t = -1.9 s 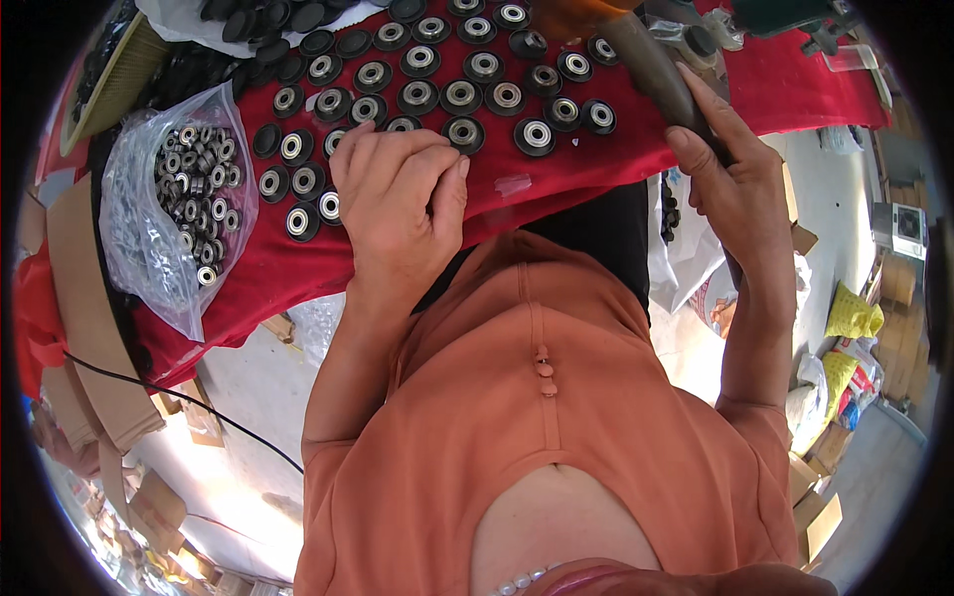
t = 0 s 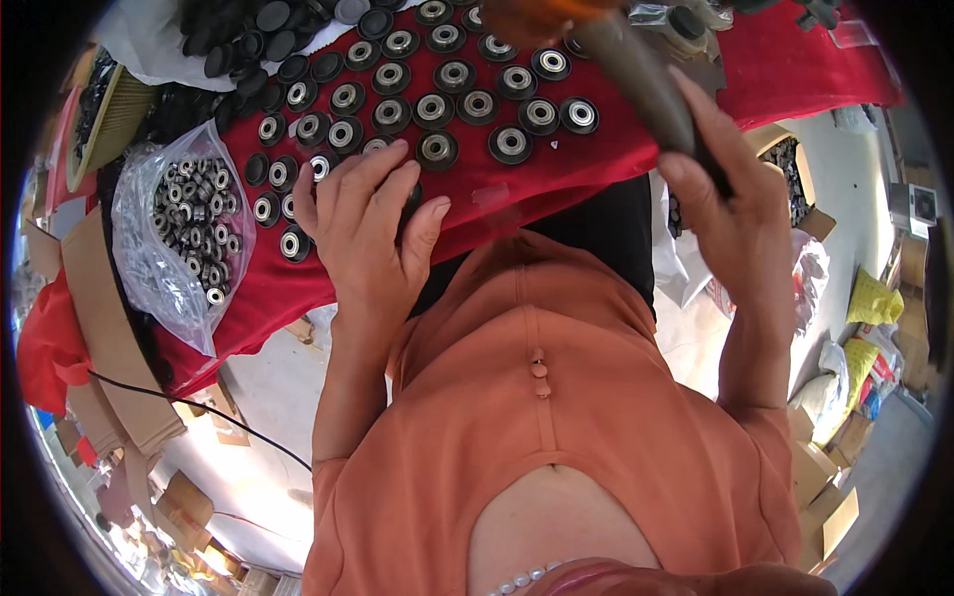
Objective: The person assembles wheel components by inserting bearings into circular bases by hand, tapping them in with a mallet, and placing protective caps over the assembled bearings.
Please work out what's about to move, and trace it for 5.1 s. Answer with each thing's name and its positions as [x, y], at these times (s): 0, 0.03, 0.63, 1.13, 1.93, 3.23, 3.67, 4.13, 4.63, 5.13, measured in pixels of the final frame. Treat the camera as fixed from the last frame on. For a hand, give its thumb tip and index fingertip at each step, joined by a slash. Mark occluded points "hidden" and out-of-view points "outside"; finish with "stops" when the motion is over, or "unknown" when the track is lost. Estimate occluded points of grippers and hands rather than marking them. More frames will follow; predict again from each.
mallet with amber head: [619, 57] [622, 74] [623, 136] [670, 123] [568, 121] [504, 124] [476, 85] [476, 64] [485, 8] [419, 64]
left hand: [452, 198]/[417, 162] [450, 201]/[416, 167] [452, 201]/[429, 174] [450, 201]/[427, 177] [453, 211]/[430, 186] [376, 256]/[362, 244] [394, 254]/[377, 243] [397, 248]/[381, 238] stops
right hand: [642, 154]/[654, 76] [649, 161]/[666, 82] [650, 214]/[667, 141] [685, 219]/[706, 151] [613, 190]/[628, 112] [556, 240]/[553, 139] [530, 197]/[522, 101] [527, 127]/[526, 61] [522, 61]/[526, 9] [476, 128]/[475, 52]

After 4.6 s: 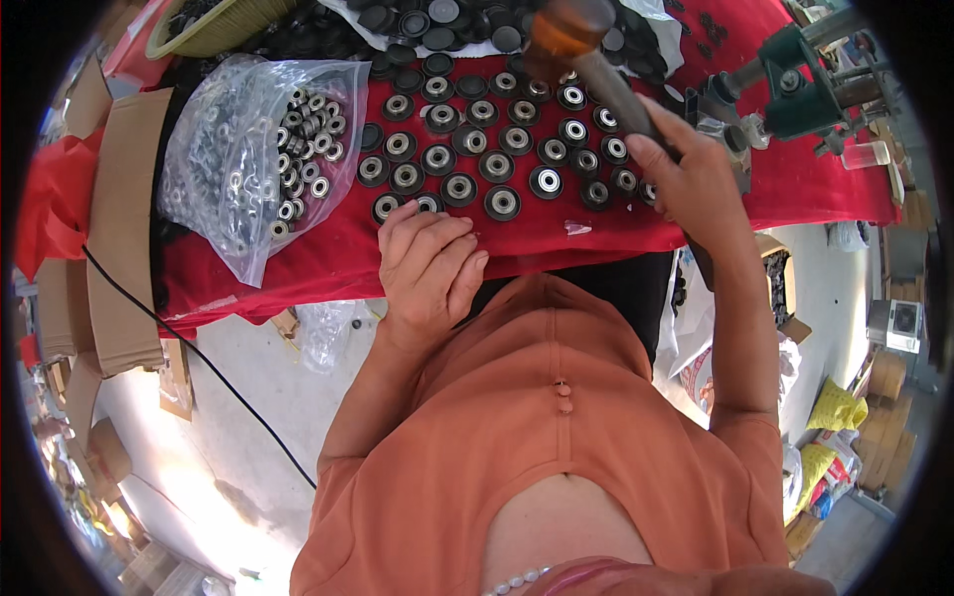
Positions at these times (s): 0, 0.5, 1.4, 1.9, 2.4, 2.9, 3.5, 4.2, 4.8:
mallet with amber head: [611, 89] [556, 111] [607, 118] [620, 151] [595, 150] [547, 151] [518, 153] [474, 212] [466, 138]
left hand: [481, 251]/[471, 239] [485, 253]/[476, 243] [482, 196]/[471, 162] [522, 209]/[479, 161] [523, 217]/[483, 144] [425, 238]/[391, 192] [415, 237]/[378, 200] [383, 272]/[310, 226] [373, 277]/[301, 229]
right hand: [627, 138]/[635, 100] [586, 174]/[596, 119] [630, 202]/[641, 135] [636, 229]/[649, 172] [617, 228]/[631, 171] [580, 221]/[590, 151] [562, 233]/[563, 151] [526, 277]/[510, 182] [525, 216]/[512, 143]

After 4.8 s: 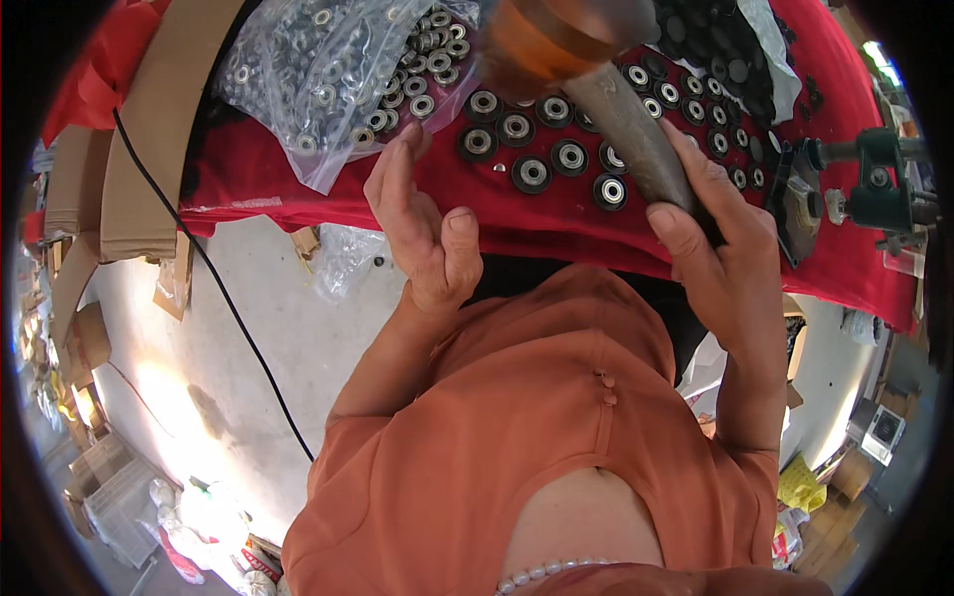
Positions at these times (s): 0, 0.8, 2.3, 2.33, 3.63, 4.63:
mallet with amber head: [611, 107] [672, 82] [646, 55] [632, 67] [722, 100] [698, 103]
left hand: [470, 214]/[398, 138] [585, 177]/[561, 108] [484, 153]/[458, 100] [488, 151]/[460, 99] [537, 62]/[539, 39] [556, 50]/[560, 27]
right hand: [648, 205]/[653, 130] [689, 162]/[703, 107] [667, 126]/[681, 81] [661, 123]/[675, 78] [725, 178]/[734, 131] [702, 180]/[717, 133]

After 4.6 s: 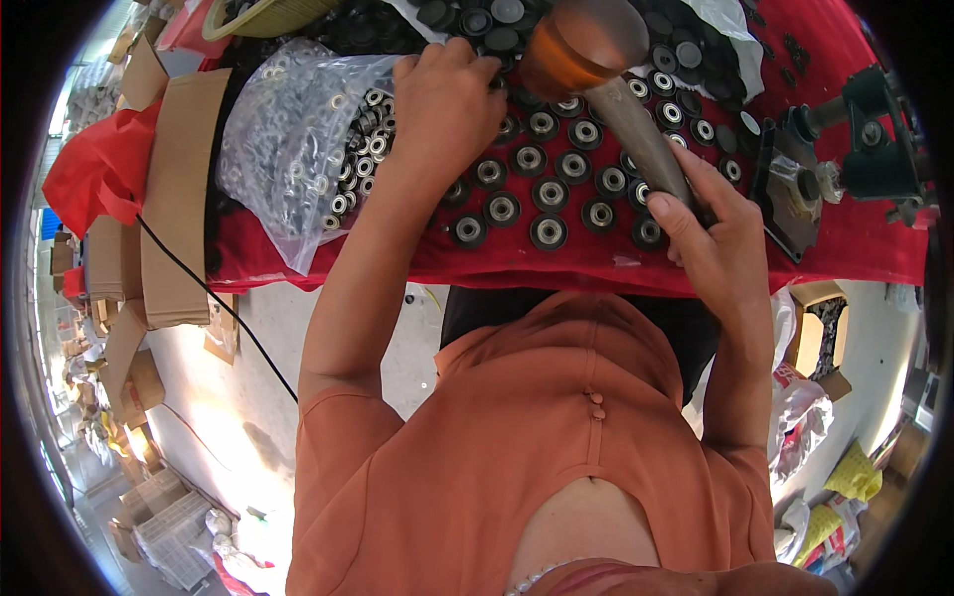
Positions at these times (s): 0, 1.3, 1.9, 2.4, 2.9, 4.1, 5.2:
mallet with amber head: [623, 113] [510, 45] [290, 178] [247, 22] outside stops
black round cap: hidden hidden [729, 140] [729, 140] [729, 140] [729, 140] [753, 177]
left hand: [491, 92]/[489, 67] [383, 148]/[359, 115] [256, 85]/[288, 93] outside [282, 21]/outside [515, 220]/[432, 165] [631, 297]/[629, 216]
right hand: [648, 195]/[664, 136] [554, 121]/[554, 52] [560, 276]/[530, 239] [603, 322]/[597, 282] [763, 280]/[761, 254] [633, 247]/[638, 190] [760, 180]/[752, 163]

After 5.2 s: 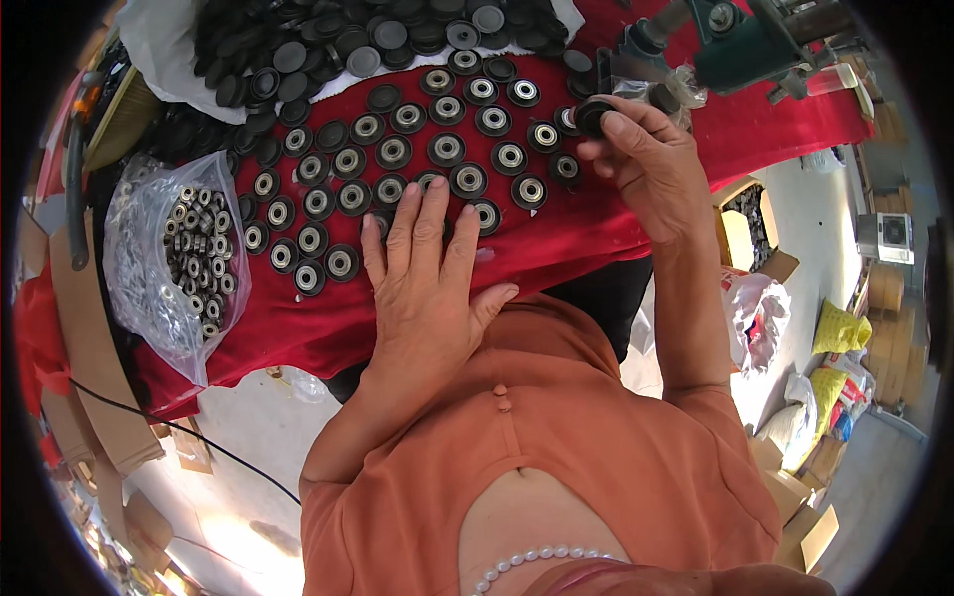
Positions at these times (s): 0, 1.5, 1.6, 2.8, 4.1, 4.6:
black round cap: [593, 118] [541, 137] stops
black round cap: hidden hidden hidden [522, 94] [523, 95] [494, 62]
left hand: [506, 289]/[470, 212] [500, 156]/[491, 98] [502, 155]/[491, 98] [493, 122]/[481, 83] [543, 163]/[512, 81] [465, 145]/[443, 82]
right hand: [603, 118]/[590, 102] [582, 75]/[583, 68] [581, 76]/[582, 69] [527, 78]/[526, 78] [554, 71]/[555, 54] [492, 83]/[490, 59]

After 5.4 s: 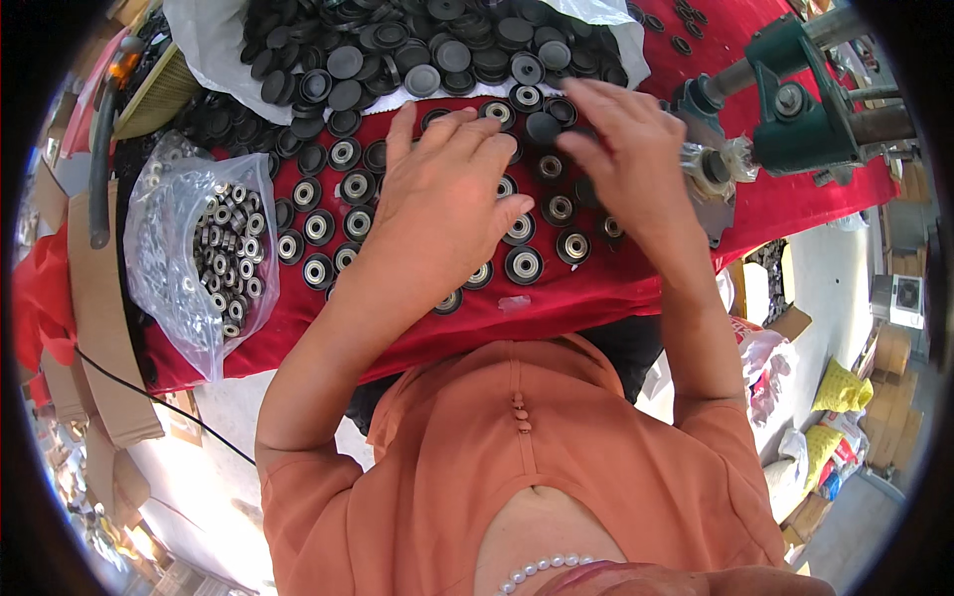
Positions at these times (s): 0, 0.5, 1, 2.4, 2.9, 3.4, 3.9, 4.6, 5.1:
black round cap: hidden hidden [585, 114] [553, 162] stops
black disc with center hole: hidden hidden hidden hidden [640, 135] [619, 130] [621, 133] stops
left hand: [519, 205]/[506, 143] [573, 238]/[555, 135] [558, 159]/[523, 83] [582, 273]/[572, 178] [552, 271]/[560, 192] [555, 274]/[564, 191] [539, 281]/[549, 200] [530, 284]/[546, 203] [528, 289]/[548, 209]
right hand: [569, 131]/[569, 91] [571, 108]/[569, 91] [593, 102]/[593, 95] [594, 90]/[591, 75] [638, 141]/[649, 132] [629, 128]/[627, 116] [588, 87]/[595, 84] [646, 150]/[653, 136] [628, 204]/[622, 178]

